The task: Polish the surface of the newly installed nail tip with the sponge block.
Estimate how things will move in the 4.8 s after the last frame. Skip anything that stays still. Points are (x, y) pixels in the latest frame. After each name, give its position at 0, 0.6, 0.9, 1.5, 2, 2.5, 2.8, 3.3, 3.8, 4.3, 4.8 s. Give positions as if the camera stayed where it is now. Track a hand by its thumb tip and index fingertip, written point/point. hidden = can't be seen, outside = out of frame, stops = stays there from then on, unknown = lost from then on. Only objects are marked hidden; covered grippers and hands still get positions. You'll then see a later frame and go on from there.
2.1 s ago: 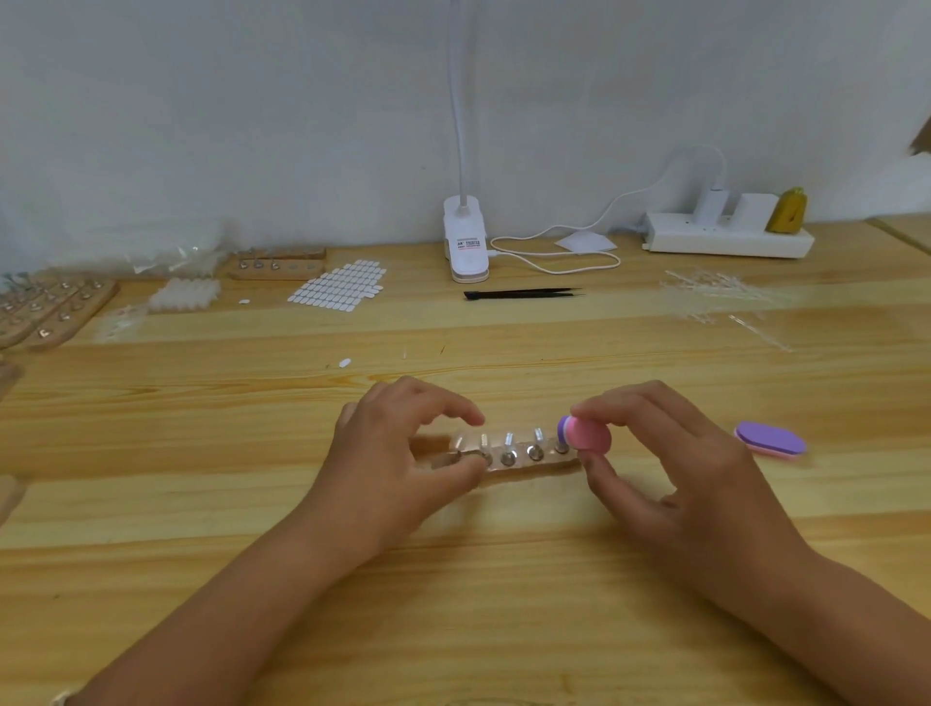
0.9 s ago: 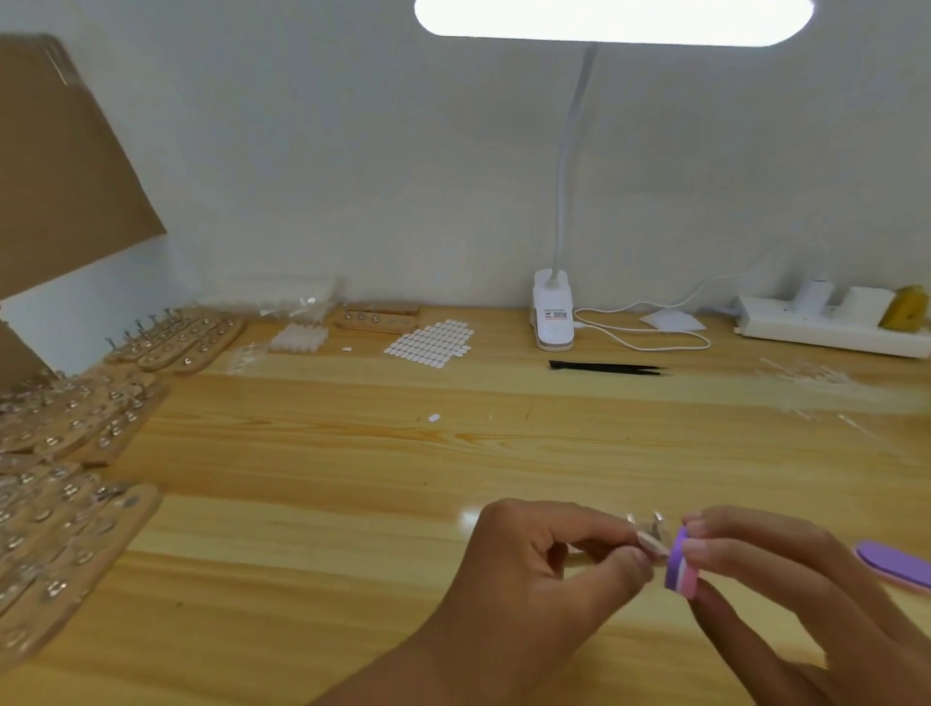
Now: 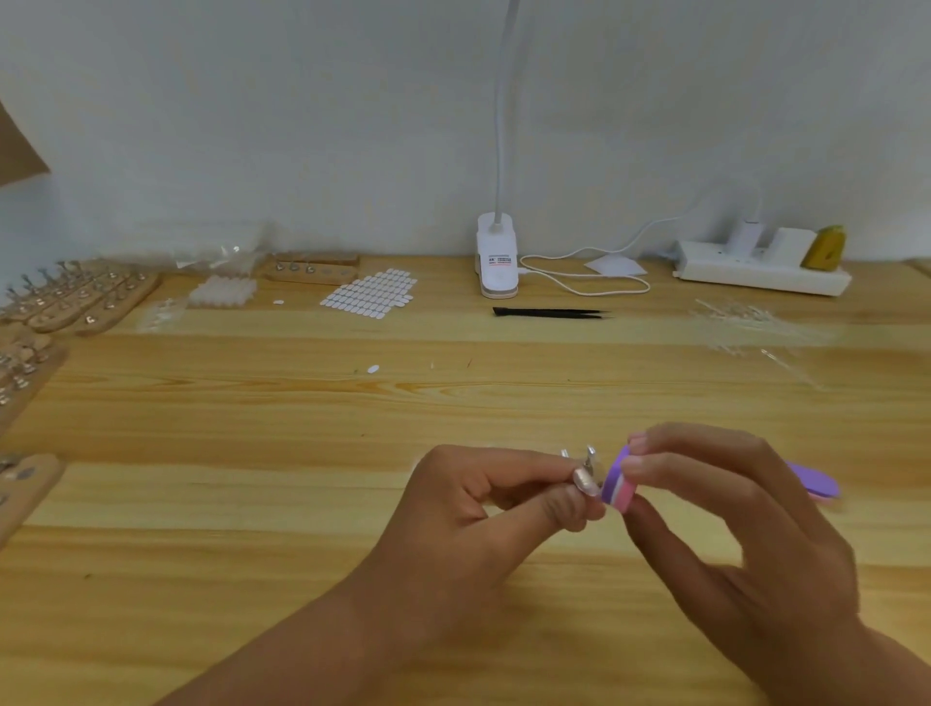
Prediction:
pink and purple sponge block: (620, 480) (615, 486) (602, 486) (679, 400) (696, 508) (714, 507) (716, 499) (669, 439) (626, 469) (617, 464) (601, 489)
metal stand with nail tip: (585, 482) (579, 484) (576, 484) (594, 489) (611, 494) (612, 500) (614, 501) (589, 493) (597, 501) (594, 505) (594, 518)
left hand: (582, 494)/(600, 483) (583, 494)/(602, 493) (574, 486)/(595, 495) (624, 565)/(627, 517) (616, 500)/(637, 478) (633, 552)/(633, 447) (619, 534)/(622, 442) (607, 524)/(596, 475) (614, 536)/(613, 458) (608, 536)/(606, 475) (610, 533)/(619, 464)
right hand: (626, 480)/(633, 445) (626, 484)/(626, 454) (617, 486)/(611, 455) (665, 412)/(680, 388) (673, 531)/(640, 491) (622, 493)/(607, 487) (645, 512)/(609, 504) (646, 465)/(623, 456) (621, 478)/(627, 434) (642, 469)/(640, 436) (624, 488)/(622, 450)

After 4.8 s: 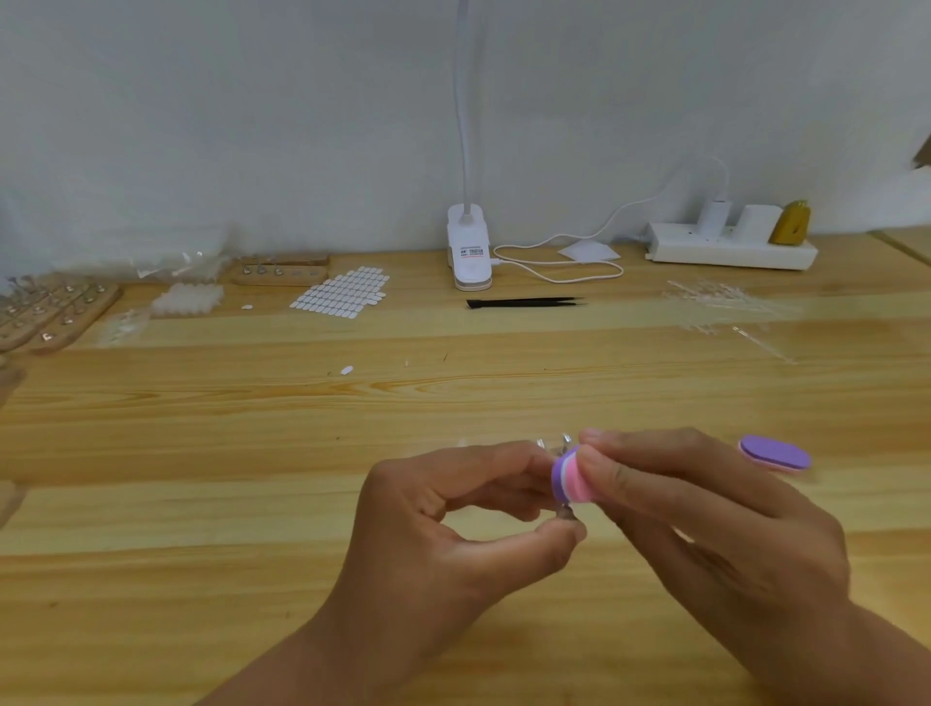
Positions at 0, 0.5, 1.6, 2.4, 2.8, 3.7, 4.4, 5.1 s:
pink and purple sponge block: (573, 477) (605, 476) (616, 453) (638, 453) (611, 499) (597, 455) (578, 474) (590, 458)
metal stand with nail tip: (564, 508) (568, 468) (564, 453) (583, 472) (572, 460) (519, 446) (554, 469) (556, 473)
left hand: (581, 522)/(585, 452) (579, 490)/(580, 451) (560, 466)/(593, 452) (571, 475)/(605, 471) (561, 466)/(596, 460) (526, 457)/(569, 453) (565, 494)/(580, 480) (550, 498)/(580, 509)
right hand: (597, 475)/(592, 438) (616, 465)/(632, 419) (624, 450)/(631, 407) (642, 453)/(652, 407) (622, 474)/(624, 435) (614, 452)/(611, 418) (602, 463)/(590, 440) (618, 454)/(591, 449)

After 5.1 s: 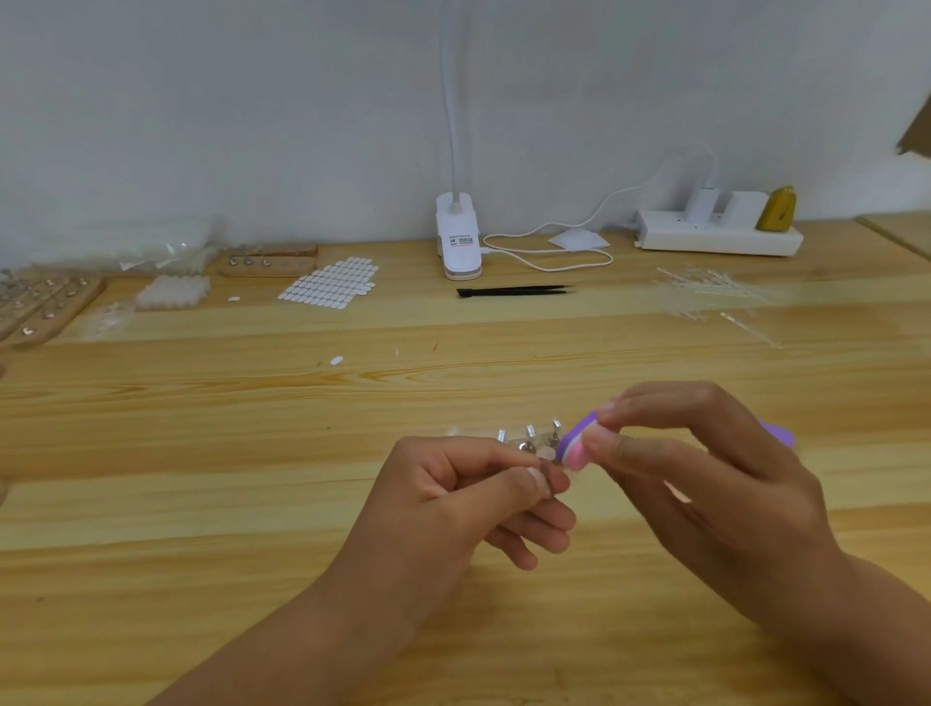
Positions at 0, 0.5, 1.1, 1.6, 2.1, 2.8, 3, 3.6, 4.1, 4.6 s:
pink and purple sponge block: (579, 441) (566, 482) (556, 495) (557, 491) (584, 419) (569, 438) (568, 439) (563, 443) (592, 417) (620, 456)
metal stand with nail tip: (545, 456) (543, 466) (540, 462) (538, 465) (490, 424) (484, 435) (480, 439) (467, 448) (453, 457) hidden
metal stand with nail tip: (502, 435) (502, 435) (502, 435) (502, 435) (502, 435) (502, 435) (502, 435) (503, 445) (525, 424) (537, 449)
left hand: (540, 480)/(569, 490) (543, 478)/(554, 521) (542, 475)/(547, 529) (543, 475)/(548, 528) (479, 422)/(498, 430) (484, 440)/(493, 439) (492, 436)/(495, 441) (509, 442)/(510, 444) (533, 449)/(537, 415) (572, 475)/(570, 426)
right hand: (607, 437)/(579, 432) (590, 465)/(587, 433) (589, 470)/(561, 453) (595, 461)/(569, 437) (602, 427)/(583, 398) (589, 441)/(570, 411) (587, 443)/(570, 415) (579, 445)/(561, 420) (604, 437)/(594, 407) (569, 459)/(564, 436)

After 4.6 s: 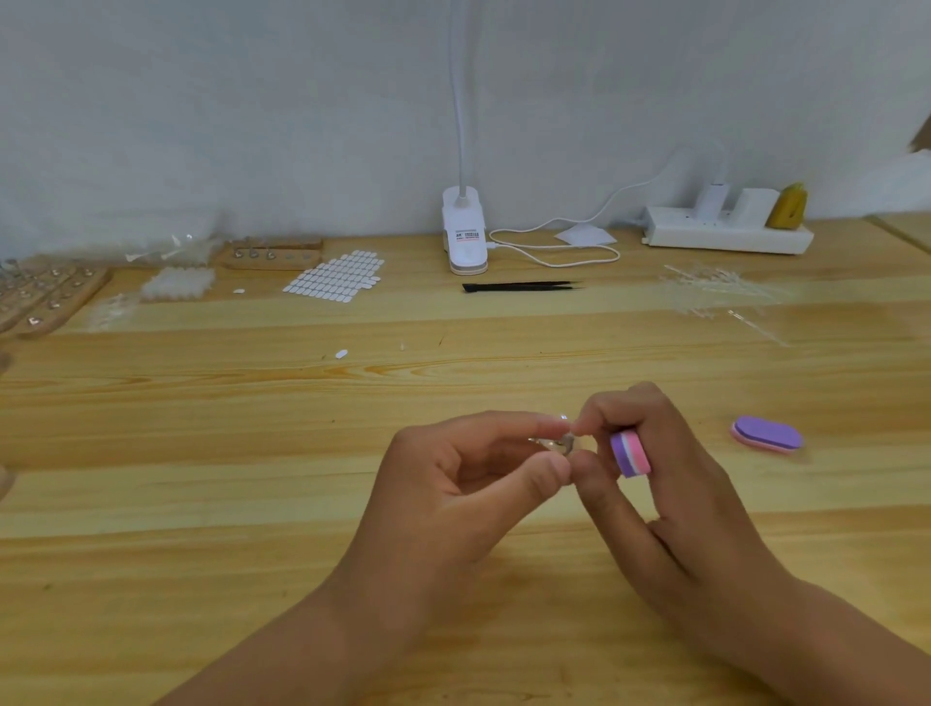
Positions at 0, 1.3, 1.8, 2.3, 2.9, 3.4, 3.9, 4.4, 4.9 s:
pink and purple sponge block: (630, 453) (575, 441) (578, 438) (585, 425) (560, 442) (574, 426) (544, 455) (605, 422) (612, 400)
metal stand with nail tip: (554, 443) (562, 461) (563, 473) (567, 456) (543, 470) (534, 478) (534, 491) (552, 432) (556, 427)
left hand: (581, 471)/(579, 422) (577, 483)/(579, 417) (579, 472)/(584, 417) (577, 480)/(582, 420) (563, 502)/(569, 457) (559, 505)/(559, 468) (563, 504)/(568, 457) (574, 473)/(573, 419) (556, 460)/(572, 409)
right hand: (578, 455)/(573, 432) (576, 450)/(588, 411) (601, 438)/(595, 398) (609, 427)/(599, 390) (604, 436)/(571, 398) (625, 433)/(573, 394) (601, 448)/(543, 421) (615, 421)/(619, 390) (613, 415)/(629, 389)

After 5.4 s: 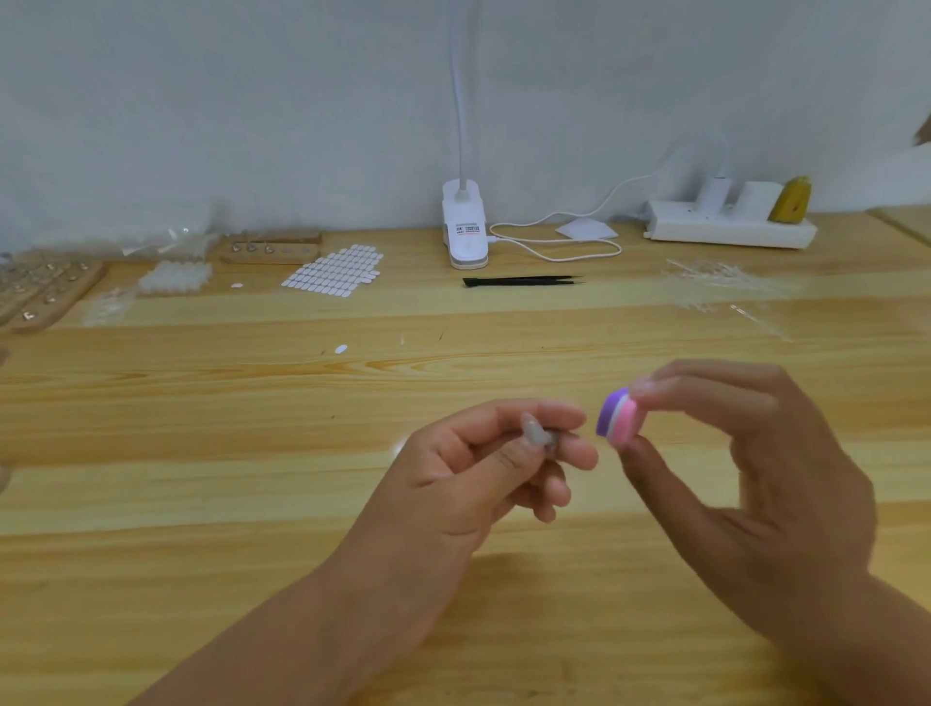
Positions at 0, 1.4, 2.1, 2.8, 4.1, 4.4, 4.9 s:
pink and purple sponge block: (620, 418) (607, 392) (607, 410) (618, 410) (576, 421) (578, 425) (582, 429)
metal stand with nail tip: (538, 434) (505, 382) (514, 429) hidden hidden hidden hidden
metal stand with nail tip: (538, 438) (538, 438) (538, 438) (535, 422) (555, 459) (557, 452) (558, 461)
left hand: (555, 434)/(587, 416) (518, 401)/(530, 400) (531, 433)/(533, 404) (566, 448)/(552, 384) (571, 492)/(582, 437) (575, 482)/(587, 425) (571, 483)/(582, 411)
right hand: (630, 418)/(648, 379) (631, 388)/(614, 360) (612, 425)/(600, 396) (621, 440)/(617, 406) (593, 422)/(586, 396) (591, 428)/(589, 400) (596, 430)/(584, 406)

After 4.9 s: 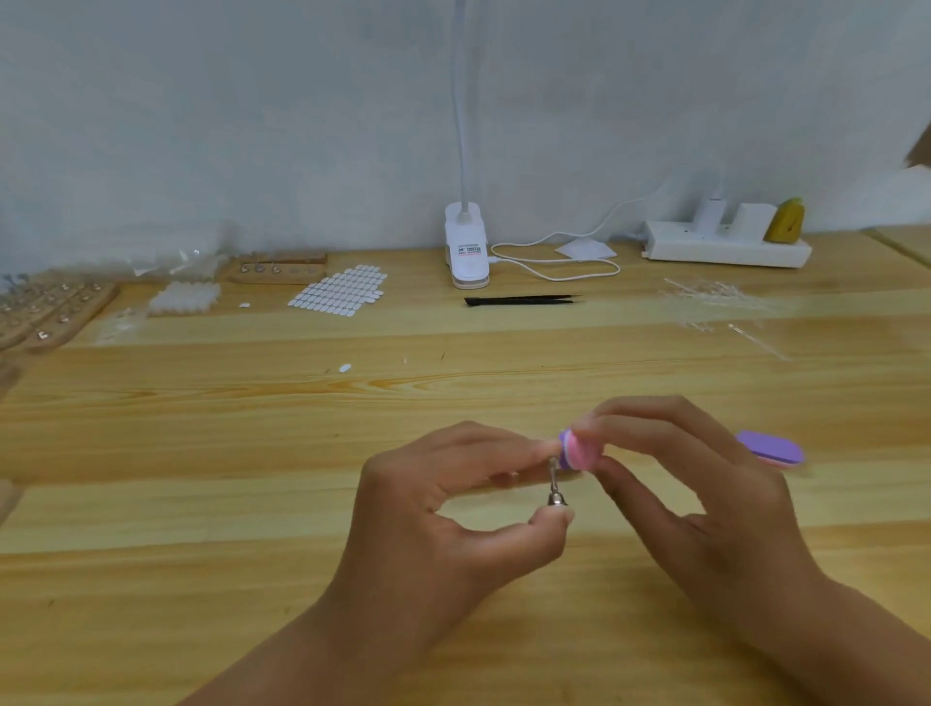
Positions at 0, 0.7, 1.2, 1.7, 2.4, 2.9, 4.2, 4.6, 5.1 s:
pink and purple sponge block: (579, 450) (570, 464) (542, 486) (567, 466) (585, 443) (597, 433) (574, 448) (594, 438) (579, 460)
metal stand with nail tip: (554, 483) (549, 490) (547, 493) (545, 497) (551, 483) (566, 468) (556, 470) (559, 458) (562, 484)
left hand: (568, 504)/(577, 433) (566, 504)/(574, 444) (542, 505)/(566, 449) (553, 519)/(577, 464) (559, 512)/(576, 454) (573, 493)/(582, 441) (562, 481)/(579, 433) (572, 488)/(588, 427) (586, 497)/(599, 436)
right hand: (593, 450)/(581, 427) (598, 461)/(583, 425) (580, 475)/(543, 450) (599, 460)/(570, 437) (612, 446)/(592, 414) (623, 442)/(612, 407) (599, 452)/(593, 413) (614, 446)/(604, 412) (606, 454)/(590, 424)

